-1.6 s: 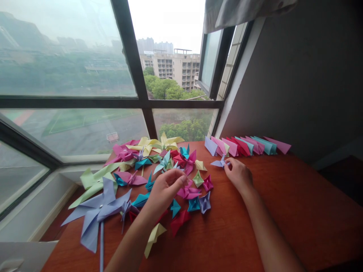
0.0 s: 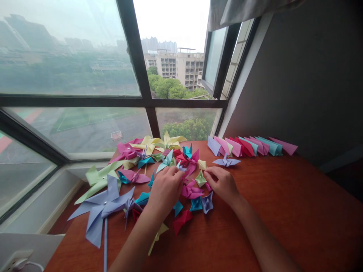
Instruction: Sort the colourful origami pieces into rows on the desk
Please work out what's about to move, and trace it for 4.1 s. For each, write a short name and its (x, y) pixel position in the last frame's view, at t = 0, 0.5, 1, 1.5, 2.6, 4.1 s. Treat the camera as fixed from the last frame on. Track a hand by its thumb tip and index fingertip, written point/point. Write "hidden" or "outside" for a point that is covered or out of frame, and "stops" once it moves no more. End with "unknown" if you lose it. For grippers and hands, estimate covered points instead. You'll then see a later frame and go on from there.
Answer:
light blue paper crane: hidden hidden (174, 173) (172, 175) (175, 178) (195, 194)
left hand: (182, 179)/(184, 179) (182, 179)/(183, 182) (172, 171)/(173, 172) (165, 167)/(166, 164) (168, 170)/(169, 169) (192, 184)/(194, 183)
right hand: (206, 173)/(204, 175) (206, 174)/(203, 176) (202, 180)/(200, 180) (197, 185)/(195, 186) (199, 182)/(199, 186) (196, 188)/(194, 188)

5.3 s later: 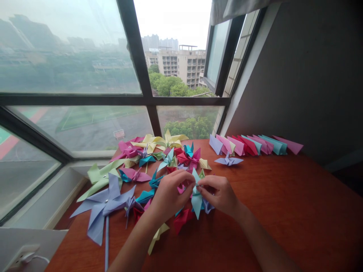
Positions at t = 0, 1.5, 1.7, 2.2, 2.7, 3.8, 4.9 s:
light blue paper crane: (196, 194) (200, 187) (201, 174) (193, 171) (197, 178) (200, 176) (243, 152)
left hand: (192, 184)/(195, 186) (186, 179)/(188, 179) (194, 181)/(192, 185) (184, 177)/(186, 180) (189, 181)/(190, 183) (191, 177)/(187, 184) (195, 179)/(194, 184)
right hand: (198, 188)/(196, 189) (203, 181)/(202, 183) (207, 176)/(207, 179) (210, 179)/(208, 178) (203, 178)/(200, 179) (215, 165)/(215, 174) (250, 158)/(249, 159)

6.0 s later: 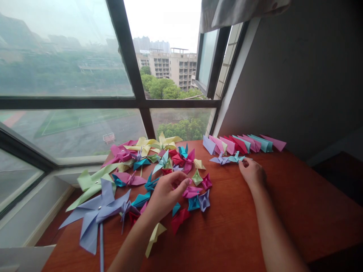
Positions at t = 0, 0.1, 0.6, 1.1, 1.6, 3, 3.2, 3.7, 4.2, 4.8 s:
red paper crane: (160, 213) (160, 213) (160, 213) (160, 213) (161, 206) (195, 177) (194, 177) (197, 177) (196, 173) (193, 170)
left hand: (191, 180)/(191, 186) (191, 180)/(191, 186) (182, 175)/(183, 180) (175, 182)/(177, 183) (171, 187)/(169, 193) (193, 183)/(192, 187) (191, 183)/(190, 187) (191, 182)/(191, 184) (188, 179)/(185, 184) (187, 174)/(185, 180)
right hand: (241, 163)/(241, 162) (241, 163)/(241, 161) (247, 155)/(247, 153) (207, 172)/(204, 172) (207, 171)/(204, 172) (200, 176)/(197, 176) (200, 177)/(197, 176) (207, 175)/(205, 173) (213, 167)/(214, 171) (202, 176)/(201, 174)

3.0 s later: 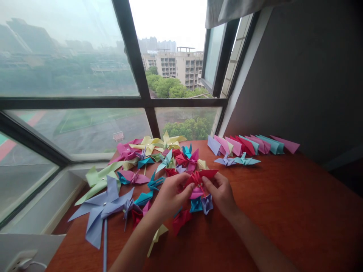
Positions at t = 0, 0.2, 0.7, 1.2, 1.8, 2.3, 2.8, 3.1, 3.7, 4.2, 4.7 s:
red paper crane: (197, 178) (197, 178) (199, 179) (199, 175) (196, 171) (220, 159) (269, 164) (261, 163) (264, 156) (271, 161) (264, 159)
left hand: (195, 184)/(194, 188) (193, 184)/(192, 188) (193, 183)/(194, 185) (190, 180)/(187, 185) (189, 175)/(187, 180) (191, 179)/(192, 184) stops
right hand: (203, 177)/(199, 176) (202, 178)/(200, 177) (210, 176)/(208, 175) (217, 168)/(218, 172) (205, 178)/(204, 175) (228, 163)/(226, 164) (274, 169)/(275, 169) (267, 167)/(267, 167) (270, 160)/(270, 160) (277, 165)/(277, 163) (267, 162)/(267, 161)

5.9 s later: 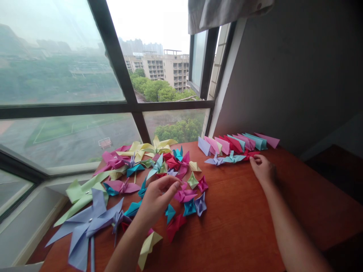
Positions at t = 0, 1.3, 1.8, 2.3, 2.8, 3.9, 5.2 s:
pink paper crane: (185, 193) (186, 194) (189, 188) (185, 179) (185, 179) (188, 183) (189, 175)
left hand: (181, 184)/(183, 187) (178, 191)/(180, 191) (178, 186)/(181, 185) (175, 179)/(175, 175) (181, 183)/(182, 183) (181, 190)/(185, 190) (182, 186)/(181, 189)
right hand: (251, 159)/(253, 158) (191, 171)/(190, 176) (195, 173)/(193, 174) (190, 179)/(185, 177) (192, 181)/(189, 180) (191, 182)/(188, 183) (205, 166)/(203, 168)

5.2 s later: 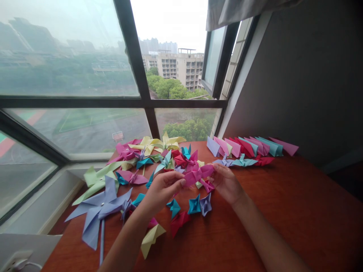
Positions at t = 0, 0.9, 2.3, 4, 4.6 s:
pink paper crane: (197, 173) (193, 168) (278, 159) hidden (276, 160)
left hand: (189, 182)/(187, 185) (188, 179)/(190, 180) (189, 180)/(190, 182) (170, 168)/(171, 169) (175, 173)/(177, 175)
right hand: (213, 165)/(212, 167) (202, 175)/(200, 175) (280, 164)/(279, 164) (270, 157)/(267, 154) (196, 166)/(195, 164)

